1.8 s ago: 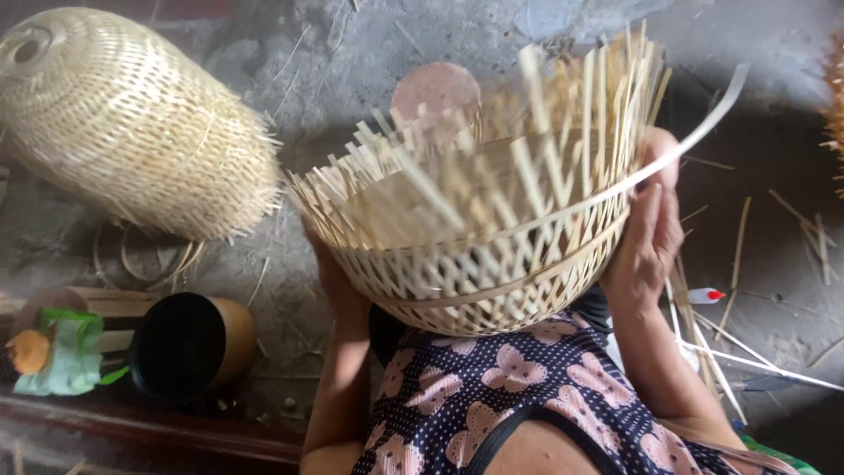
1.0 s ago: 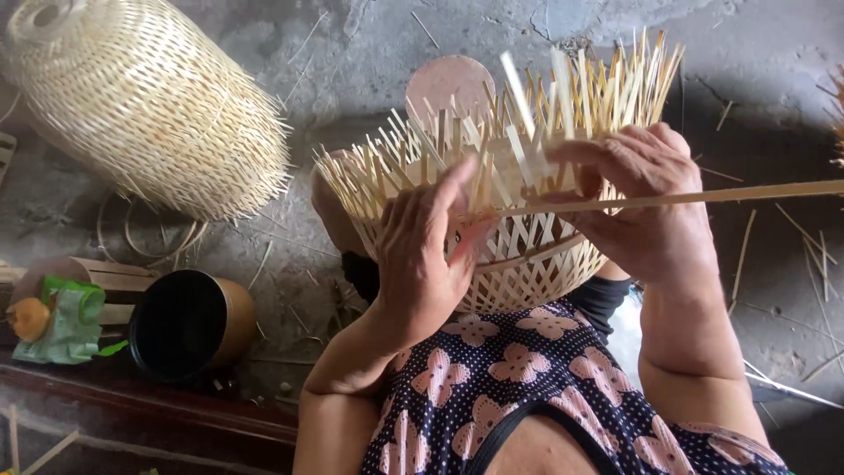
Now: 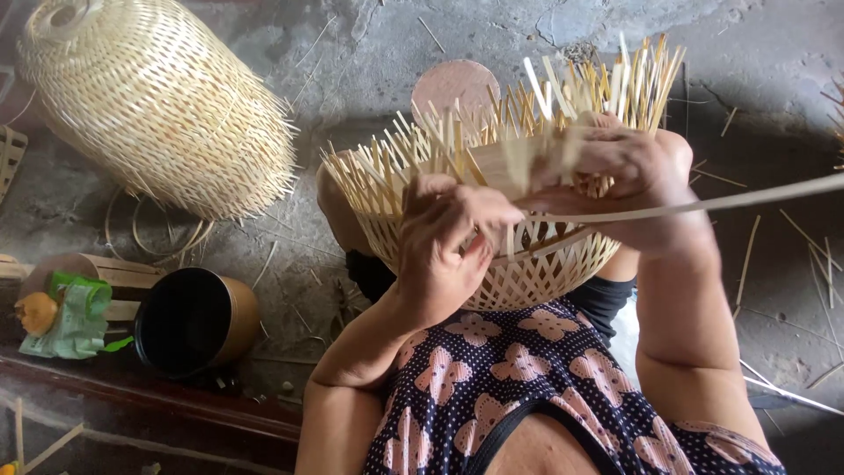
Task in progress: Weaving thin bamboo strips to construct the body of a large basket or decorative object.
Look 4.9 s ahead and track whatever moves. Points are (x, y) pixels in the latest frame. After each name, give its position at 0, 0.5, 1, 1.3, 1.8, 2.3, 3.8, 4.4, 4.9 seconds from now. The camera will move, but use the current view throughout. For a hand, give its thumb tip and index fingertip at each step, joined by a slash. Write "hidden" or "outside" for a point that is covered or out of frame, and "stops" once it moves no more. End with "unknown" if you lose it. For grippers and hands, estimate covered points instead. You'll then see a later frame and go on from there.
open-weave unfinished bamboo basket: (501, 195) (503, 192) (507, 193) (505, 188) (501, 191) (504, 193) (497, 199) (510, 190) (521, 186)
long thin bamboo strip: (679, 208) (696, 202) (716, 189) (719, 224) (692, 214) (690, 190) (678, 135) (713, 113) (690, 137)
left hand: (515, 220)/(509, 218) (523, 213)/(529, 220) (543, 208)/(546, 202) (545, 212)/(550, 211) (525, 207)/(539, 169) (548, 213)/(532, 153) (505, 227)/(494, 212) (519, 236)/(510, 210) (515, 232)/(512, 207)
right hand: (543, 211)/(548, 187) (543, 180)/(550, 156) (594, 194)/(584, 171) (548, 174)/(561, 160) (566, 209)/(568, 178) (536, 206)/(549, 168) (595, 172)/(616, 142) (595, 186)/(614, 173) (561, 180)/(586, 187)

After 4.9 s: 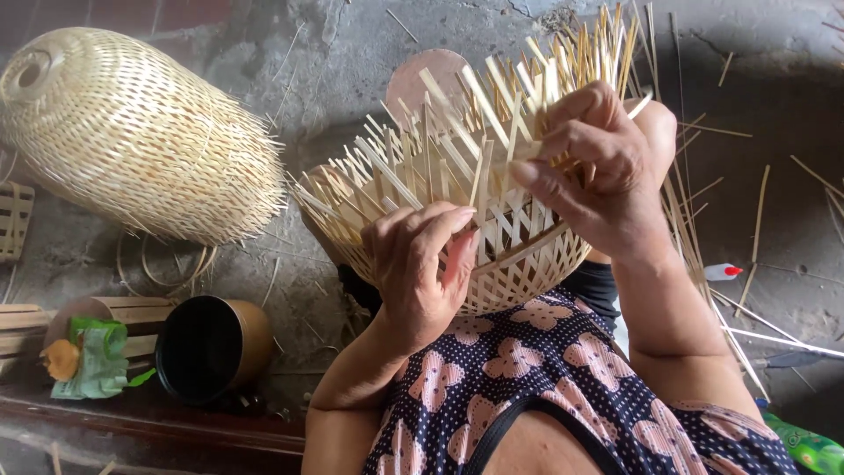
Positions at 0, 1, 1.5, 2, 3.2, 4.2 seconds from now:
open-weave unfinished bamboo basket: (472, 185) (458, 183) (463, 186) (463, 190) (479, 183) (446, 195)
long thin bamboo strip: (638, 108) (636, 89) (680, 94) (695, 117) hidden (661, 98)
left hand: (477, 230)/(463, 210) (493, 244)/(463, 220) (494, 249)/(460, 219) (498, 244)/(462, 214) (495, 253)/(461, 223) (503, 243)/(464, 210)
right hand: (512, 172)/(539, 176) (513, 175)/(527, 161) (564, 170)/(595, 163) (577, 159)/(592, 152) (559, 179)/(587, 168) (480, 199)/(480, 172)

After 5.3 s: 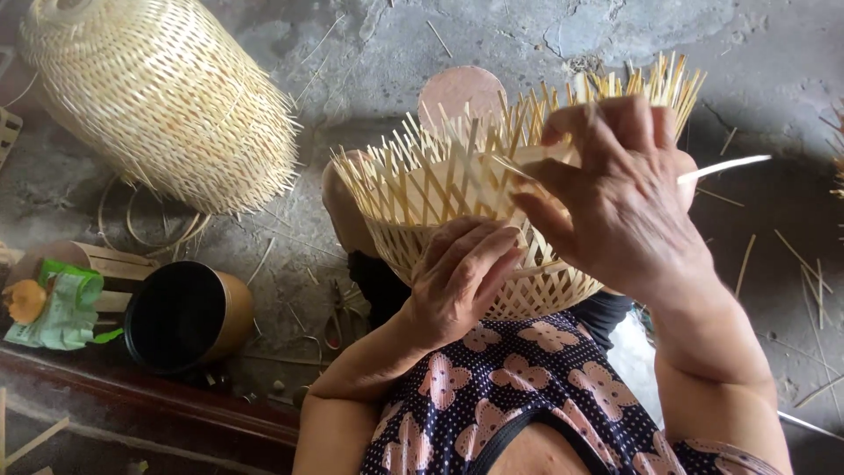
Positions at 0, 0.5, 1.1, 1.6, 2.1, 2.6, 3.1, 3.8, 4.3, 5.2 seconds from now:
open-weave unfinished bamboo basket: (501, 201) (502, 202) (502, 209) (504, 203) (505, 192) (505, 198) (505, 198) (525, 201) stops
long thin bamboo strip: (699, 173) (686, 174) (679, 176) (722, 177) (671, 169) (664, 227) (661, 227) (779, 231) (792, 207) (793, 206)
left hand: (522, 258)/(508, 233) (525, 251)/(514, 237) (371, 226)/(348, 200) (363, 180)/(358, 151) (381, 211)/(367, 203) (491, 229)/(487, 204) (484, 225)/(479, 212) (492, 223)/(483, 208) (496, 233)/(477, 213) (507, 226)/(489, 165)
right hand: (515, 203)/(524, 174) (504, 217)/(514, 179) (673, 149)/(649, 143) (707, 174)/(674, 142) (662, 175)/(676, 150) (546, 207)/(538, 165) (511, 226)/(533, 207) (510, 229)/(514, 205) (519, 230)/(524, 211) (534, 242)/(532, 210)

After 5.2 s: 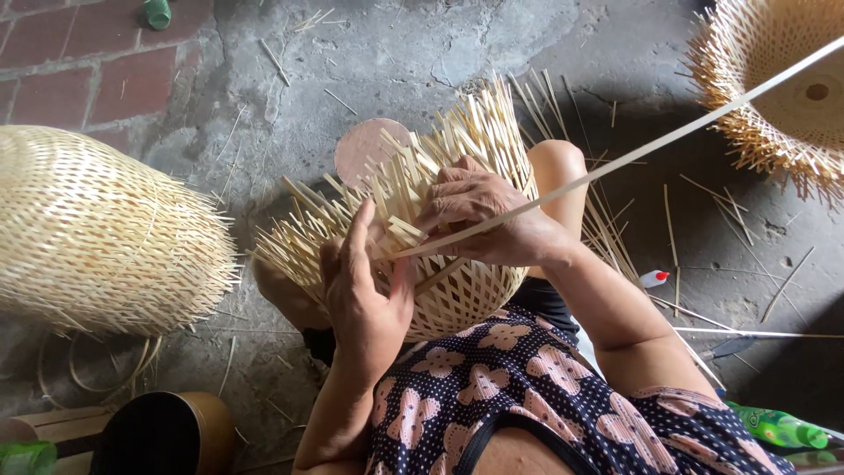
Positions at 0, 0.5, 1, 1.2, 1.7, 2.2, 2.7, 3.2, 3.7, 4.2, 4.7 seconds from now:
open-weave unfinished bamboo basket: (415, 227) (407, 232) (408, 233) (395, 230) (395, 259) (403, 242) (391, 217) (405, 217) stops
long thin bamboo strip: (613, 165) (573, 202) (561, 196) (560, 169) (604, 115) (514, 168) (582, 127) (542, 193) (535, 228) (542, 203) (561, 118)
left hand: (409, 253)/(364, 207) (413, 249)/(406, 249) (411, 245)/(416, 243) (410, 254)/(398, 224) (403, 259)/(383, 247) (399, 246)/(365, 203) (399, 238)/(333, 190) (429, 252)/(342, 221) (416, 252)/(379, 250) (414, 252)/(396, 241) (423, 257)/(379, 242)
right hand: (435, 259)/(421, 232) (439, 244)/(436, 226) (425, 236)/(428, 210) (433, 226)/(435, 199) (418, 229)/(421, 218) (417, 224)/(413, 213) (428, 241)/(410, 186) (423, 242)/(414, 198) (402, 241)/(410, 228) (442, 253)/(445, 252) (455, 201)/(470, 186)

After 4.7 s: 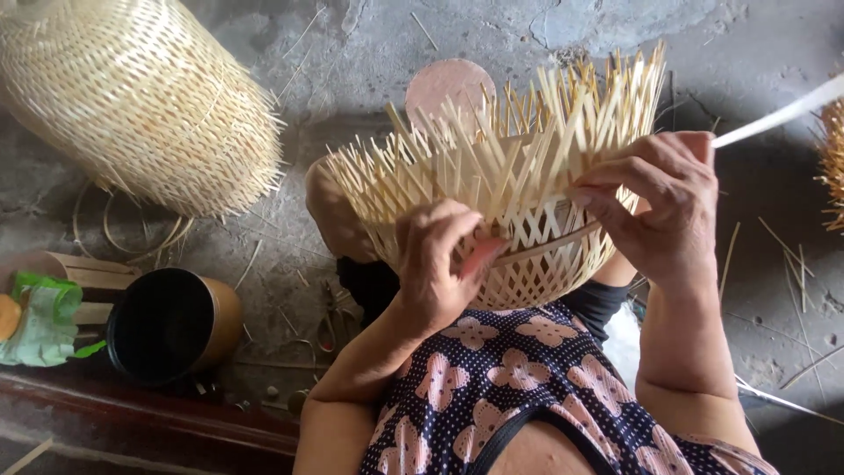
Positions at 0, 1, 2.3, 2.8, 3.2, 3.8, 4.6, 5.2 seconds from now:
open-weave unfinished bamboo basket: (498, 195) (518, 180) (527, 187) (521, 185) (526, 183) (520, 182) (530, 182) (529, 177)
long thin bamboo strip: (738, 135) (723, 124) (749, 164) (725, 166) (716, 156) (695, 158) (712, 155) (691, 146)
left hand: (508, 238)/(472, 211) (518, 232)/(508, 212) (507, 227)/(501, 205) (508, 226)/(503, 205) (509, 224)/(505, 207) (503, 224)/(495, 206) (504, 226)/(497, 211) (554, 304)/(568, 252)
right hand: (566, 190)/(589, 179) (573, 196)/(603, 178) (624, 247)/(623, 221) (619, 267)/(616, 219) (601, 267)/(605, 240) (603, 316)/(583, 244) (626, 254)/(628, 227) (565, 229)/(568, 212)

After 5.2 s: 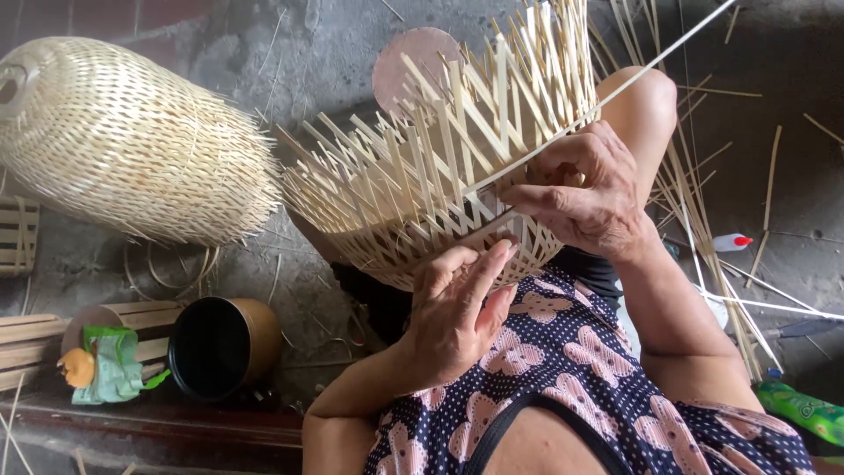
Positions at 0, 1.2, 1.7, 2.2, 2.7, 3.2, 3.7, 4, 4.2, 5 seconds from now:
open-weave unfinished bamboo basket: (455, 165) (444, 184) (433, 189) (427, 194) (431, 192) (435, 182) (438, 181) (440, 188) (429, 194) (425, 195)
long thin bamboo strip: (620, 88) (628, 125) (643, 178) (638, 175) (643, 198) (667, 71) (597, 51) (673, 94) (654, 100) (617, 123)
left hand: (516, 286)/(498, 240) (470, 243)/(437, 217) (470, 217)/(421, 178) (469, 205)/(450, 181) (482, 219)/(445, 190) (486, 224)/(441, 201) (493, 230)/(437, 201) (471, 229)/(409, 204) (442, 212)/(371, 174) (453, 214)/(424, 223)
right hand: (511, 208)/(503, 193) (588, 161)/(594, 164) (469, 179)/(472, 114) (511, 207)/(497, 140) (499, 181)/(500, 183) (524, 157)/(542, 136) (528, 172)/(556, 164) (531, 172)/(550, 150) (488, 190)/(485, 172) (451, 189)/(431, 151)

